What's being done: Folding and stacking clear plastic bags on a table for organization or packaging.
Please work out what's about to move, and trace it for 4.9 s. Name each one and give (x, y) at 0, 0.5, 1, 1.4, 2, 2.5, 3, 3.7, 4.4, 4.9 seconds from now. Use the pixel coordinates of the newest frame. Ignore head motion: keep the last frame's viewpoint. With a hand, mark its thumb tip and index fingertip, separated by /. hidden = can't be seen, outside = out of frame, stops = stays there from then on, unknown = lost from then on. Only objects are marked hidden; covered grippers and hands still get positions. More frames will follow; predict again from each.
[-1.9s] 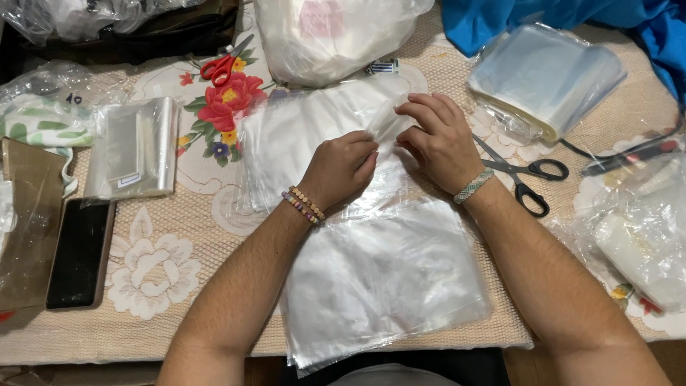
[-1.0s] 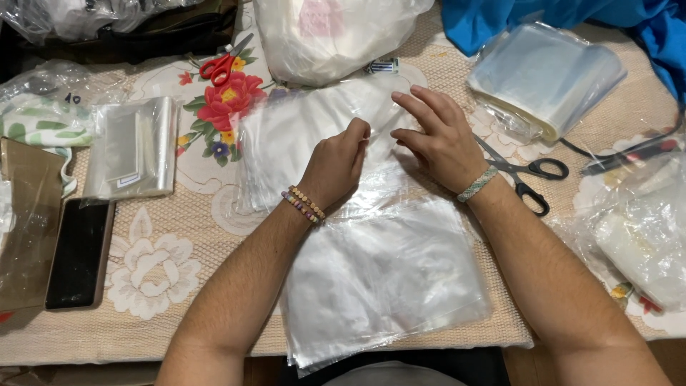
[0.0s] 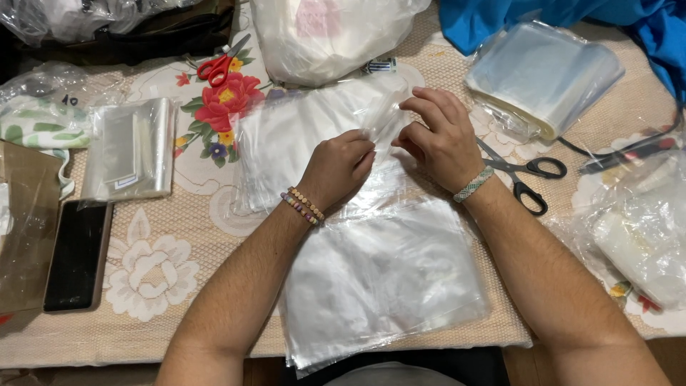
left hand: (377, 152)/(376, 149) (363, 144)/(365, 138) (382, 156)/(377, 145) (380, 155)/(378, 144) (376, 150)/(376, 148) (369, 149)/(382, 141) (371, 154)/(372, 153) (369, 146)/(380, 139) (370, 153)/(375, 147) (368, 155)/(370, 152)
right hand: (388, 137)/(407, 134) (388, 138)/(398, 126) (391, 134)/(403, 133) (390, 135)/(407, 135) (390, 135)/(414, 128) (391, 132)/(403, 132) (392, 131)/(418, 131) (397, 176)/(404, 168) (408, 160)/(398, 149) (415, 133)/(404, 133)

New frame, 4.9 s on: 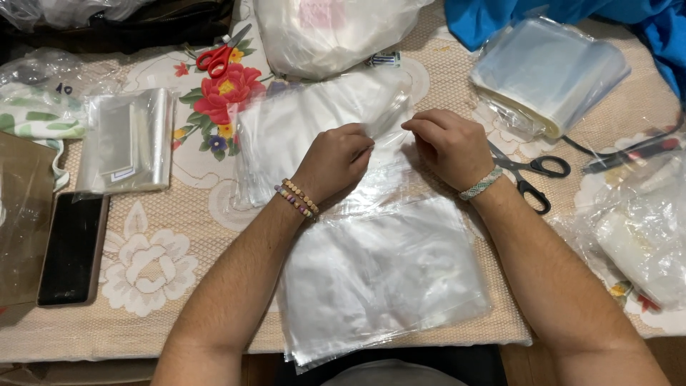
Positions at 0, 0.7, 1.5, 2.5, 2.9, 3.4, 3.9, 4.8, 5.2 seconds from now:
left hand: (371, 151)/(373, 147) (361, 141)/(390, 109) (374, 147)/(377, 138) (361, 141)/(392, 101) (385, 161)/(381, 148) (364, 142)/(387, 95) (387, 166)/(385, 153) (378, 155)/(384, 154) (388, 167)/(383, 150)
right hand: (419, 129)/(408, 129) (381, 179)/(373, 166) (401, 164)/(392, 143) (395, 168)/(392, 138) (399, 147)/(397, 141) (400, 168)/(399, 137) (393, 155)/(394, 142) (401, 157)/(395, 146) (391, 149)/(395, 142)

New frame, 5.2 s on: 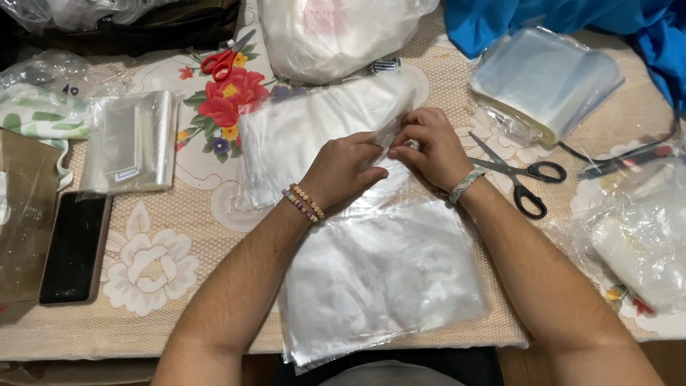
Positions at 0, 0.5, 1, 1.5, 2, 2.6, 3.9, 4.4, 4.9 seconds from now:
left hand: (388, 171)/(383, 154) (384, 162)/(384, 151) (376, 143)/(376, 147) (372, 143)/(376, 144) (372, 152)/(390, 139) (383, 165)/(380, 155) (375, 140)/(369, 145) (365, 144)/(373, 95) (363, 154)/(401, 112)
right hand: (391, 153)/(394, 146) (394, 140)/(394, 138) (418, 139)/(417, 138) (389, 211)/(390, 164) (404, 170)/(397, 137) (397, 165)/(393, 155) (390, 161)/(400, 120) (389, 148)/(392, 147) (394, 149)/(412, 148)

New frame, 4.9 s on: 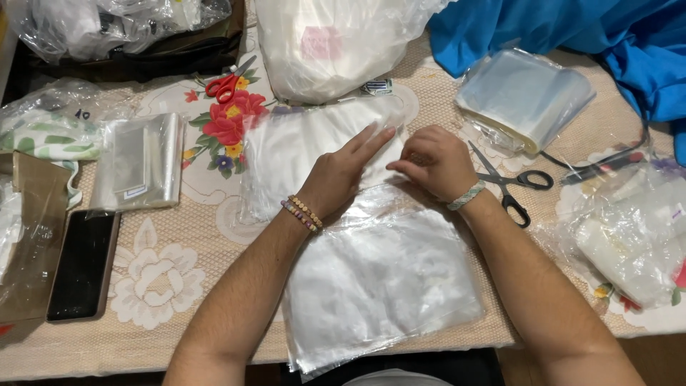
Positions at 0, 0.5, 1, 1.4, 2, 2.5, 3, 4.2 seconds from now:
left hand: (361, 166)/(395, 127) (385, 188)/(378, 169) (370, 170)/(369, 167) (372, 169)/(361, 168) (369, 162)/(359, 158) (367, 149)/(362, 157) (376, 165)/(378, 153) (374, 167)/(373, 163)
right hand: (389, 162)/(406, 160) (391, 164)/(391, 157) (391, 163)/(395, 137) (389, 169)/(389, 147) (393, 169)/(392, 165) (391, 172)/(393, 168) (391, 163)/(390, 160) (396, 148)/(401, 139)

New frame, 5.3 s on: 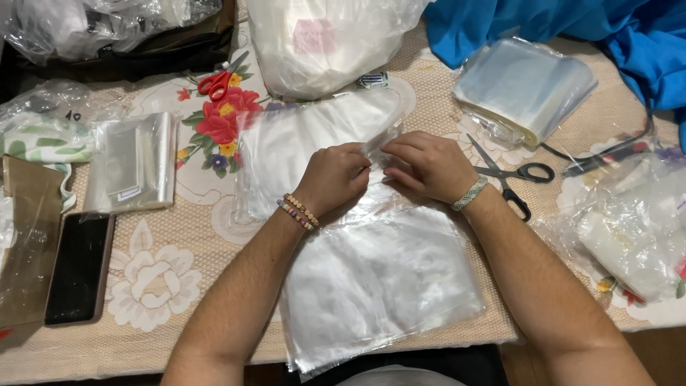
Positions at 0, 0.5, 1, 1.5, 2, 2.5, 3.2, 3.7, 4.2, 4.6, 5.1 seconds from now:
left hand: (372, 171)/(372, 166) (370, 167)/(366, 165) (361, 169)/(385, 151) (375, 176)/(376, 164) (368, 170)/(364, 166) (369, 155)/(360, 161) (369, 163)/(357, 159) (364, 147)/(362, 151) (373, 161)/(374, 155) (367, 158)/(370, 158) (361, 158)/(369, 162)
right hand: (387, 170)/(386, 153) (394, 154)/(393, 153) (386, 185)/(383, 157) (390, 161)/(390, 153) (394, 150)/(394, 134) (386, 159)/(389, 160) (382, 163)/(384, 160) (390, 165)/(390, 164) (390, 158)/(388, 157) (390, 159)/(388, 158) (385, 152)/(386, 152)

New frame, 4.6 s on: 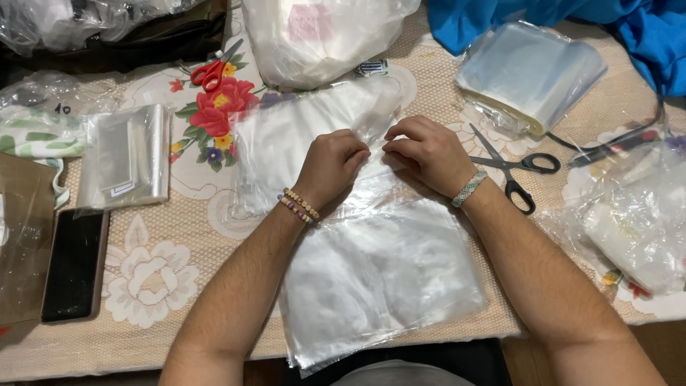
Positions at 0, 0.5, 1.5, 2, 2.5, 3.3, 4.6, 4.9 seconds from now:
left hand: (366, 150)/(370, 150) (360, 150)/(369, 155) (355, 151)/(380, 148) (368, 157)/(370, 155) (366, 160)/(364, 155) (370, 161)/(361, 155) (376, 168)/(374, 156) (371, 160)/(371, 156)

